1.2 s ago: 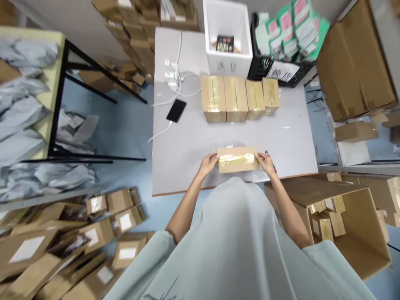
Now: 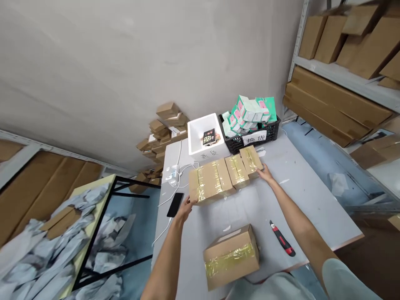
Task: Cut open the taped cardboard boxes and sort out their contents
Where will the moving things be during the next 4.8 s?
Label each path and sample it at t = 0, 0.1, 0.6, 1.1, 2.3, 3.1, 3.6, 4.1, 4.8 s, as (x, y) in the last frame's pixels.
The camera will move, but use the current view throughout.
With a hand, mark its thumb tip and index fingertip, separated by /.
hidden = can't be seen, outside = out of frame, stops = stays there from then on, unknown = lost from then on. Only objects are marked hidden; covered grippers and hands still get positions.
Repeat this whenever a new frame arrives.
taped cardboard box with white label: (231, 257) (231, 257) (231, 257) (231, 257) (239, 246) (238, 244) (239, 244) (240, 247) (232, 252)
red and black utility knife: (283, 239) (283, 239) (283, 239) (283, 239) (232, 261) (222, 263) (229, 251) (261, 245) (257, 249)
large yellow-taped cardboard box with side label: (201, 185) (201, 183) (226, 178) (232, 183) stops
large yellow-taped cardboard box: (220, 178) (220, 177) (245, 172) (250, 174) stops
medium yellow-taped cardboard box: (238, 171) (238, 170) (262, 165) (266, 165) stops
small yellow-taped cardboard box: (251, 162) (252, 160) (277, 157) stops
left hand: (199, 197)/(195, 193) (200, 198)/(196, 194) (227, 193)/(219, 189) (234, 192)/(227, 187) (227, 277)/(220, 241) (227, 275)/(219, 241) (229, 276)/(223, 239) (227, 282)/(222, 239) (240, 273)/(232, 237)
right hand: (255, 167)/(259, 162) (256, 168)/(260, 163) (280, 166)/(284, 162) (280, 188)/(286, 184) (230, 261)/(237, 253) (222, 263)/(230, 253) (221, 260)/(225, 248) (254, 244)/(257, 242) (244, 254)/(249, 248)

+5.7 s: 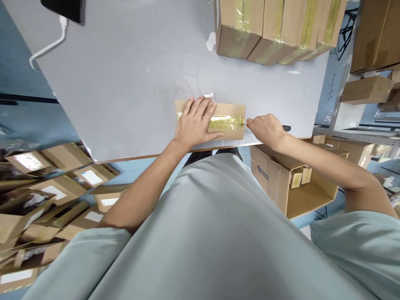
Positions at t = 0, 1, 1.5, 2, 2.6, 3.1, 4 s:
taped cardboard box with white label: (211, 120) (210, 120) (196, 121) (207, 124) (216, 122) (218, 120) (216, 119)
red and black utility knife: (266, 126) (264, 126) (269, 121) (238, 121) (240, 126) (209, 138) (202, 135)
left hand: (226, 133)/(218, 104) (225, 134)/(219, 104) (198, 133)/(189, 99) (173, 118)/(176, 95) (192, 118)/(191, 114) stops
right hand: (255, 125)/(253, 126) (253, 124)/(250, 124) (260, 118)/(262, 123) (228, 121)/(231, 115) (228, 136)/(230, 118) (207, 143)/(203, 128) (205, 143)/(206, 130)

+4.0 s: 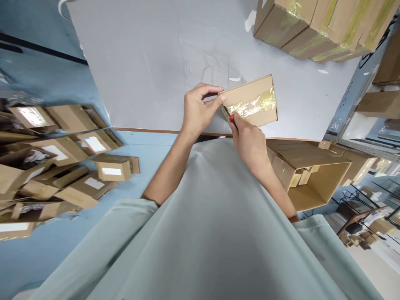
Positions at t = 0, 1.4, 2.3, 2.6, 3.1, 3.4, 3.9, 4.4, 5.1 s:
taped cardboard box with white label: (249, 104) (245, 103) (246, 103) (248, 104) (248, 103) (248, 103) (251, 105) (231, 111) (244, 114)
red and black utility knife: (231, 118) (276, 116) (275, 110) (275, 111) (277, 108) (275, 108) (281, 109) (284, 134) (272, 129)
left hand: (228, 97)/(224, 94) (273, 123)/(273, 100) (275, 123)/(275, 103) (276, 125)/(276, 104) (273, 123)/(277, 103) (274, 125)/(277, 104) (273, 127)/(274, 106) (241, 139)/(240, 112) (221, 125)/(218, 110)
right hand: (234, 126)/(234, 114) (275, 118)/(275, 105) (272, 110)/(275, 105) (273, 115)/(276, 111) (274, 112)/(278, 102) (274, 112)/(278, 103) (282, 115)/(276, 116) (280, 132)/(273, 132) (273, 118)/(268, 125)

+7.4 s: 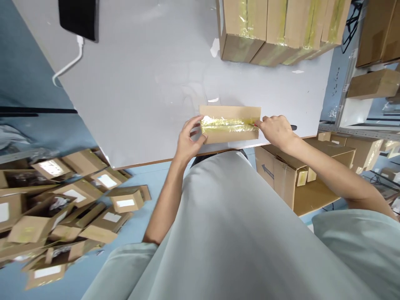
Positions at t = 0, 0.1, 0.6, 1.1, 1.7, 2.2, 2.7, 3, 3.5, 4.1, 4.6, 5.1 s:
taped cardboard box with white label: (231, 124) (230, 122) (228, 122) (228, 122) (227, 123) (225, 122) (223, 122) (225, 123) (206, 128) (242, 127) (239, 133) (240, 131)
red and black utility knife: (274, 126) (273, 123) (275, 125) (277, 129) (277, 128) (275, 128) (273, 127) (273, 126) (257, 129) (270, 121) (268, 128) (232, 144)
left hand: (209, 131)/(203, 117) (210, 124)/(203, 114) (211, 115)/(203, 114) (211, 116)/(202, 115) (210, 116)/(200, 116) (210, 115)/(197, 119) (208, 115)/(195, 120) (210, 114)/(197, 118) (171, 109)/(165, 111) (217, 124)/(218, 121) stops
right hand: (257, 127)/(255, 125) (258, 125)/(255, 124) (266, 128)/(258, 125) (268, 130)/(259, 126) (271, 132)/(259, 125) (274, 131)/(261, 127) (269, 128)/(258, 127) (271, 128)/(259, 128) (255, 118)/(250, 124) (268, 122)/(267, 114) (261, 131)/(261, 121) (231, 149)/(229, 144)

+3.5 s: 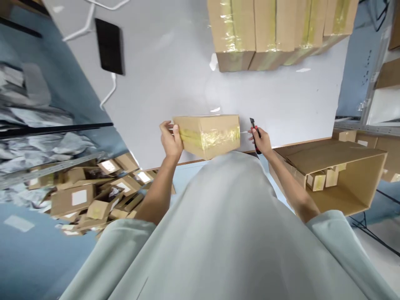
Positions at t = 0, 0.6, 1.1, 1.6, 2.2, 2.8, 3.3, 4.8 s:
taped cardboard box with white label: (208, 136) (239, 135) (231, 143) (233, 141) stops
red and black utility knife: (256, 135) (264, 129) (258, 139) (225, 154) (218, 154) (240, 166) (262, 145) (261, 142)
left hand: (175, 123)/(172, 123) (218, 131)/(220, 128) (213, 140)/(213, 134) (213, 137)/(215, 131) (213, 135)/(215, 131) (212, 134)/(214, 127) (254, 146)/(257, 138) (256, 144)/(260, 136)
right hand: (252, 126)/(249, 130) (261, 131)/(263, 122) (249, 142)/(253, 131) (223, 159)/(224, 153) (222, 161)/(224, 155) (238, 170)/(237, 163) (261, 149)/(259, 140) (260, 145)/(261, 139)

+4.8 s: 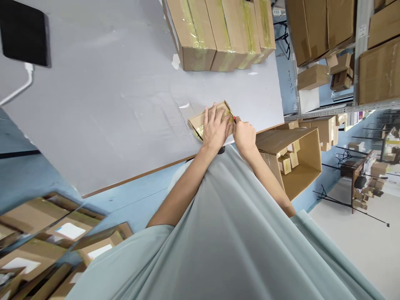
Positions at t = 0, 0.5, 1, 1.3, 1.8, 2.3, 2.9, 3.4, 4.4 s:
left hand: (232, 121)/(233, 115) (232, 124)/(233, 118) (230, 123)/(233, 116) (231, 122)/(233, 116) (232, 124)/(235, 118) (232, 122)/(235, 117) (235, 135)/(236, 120) stops

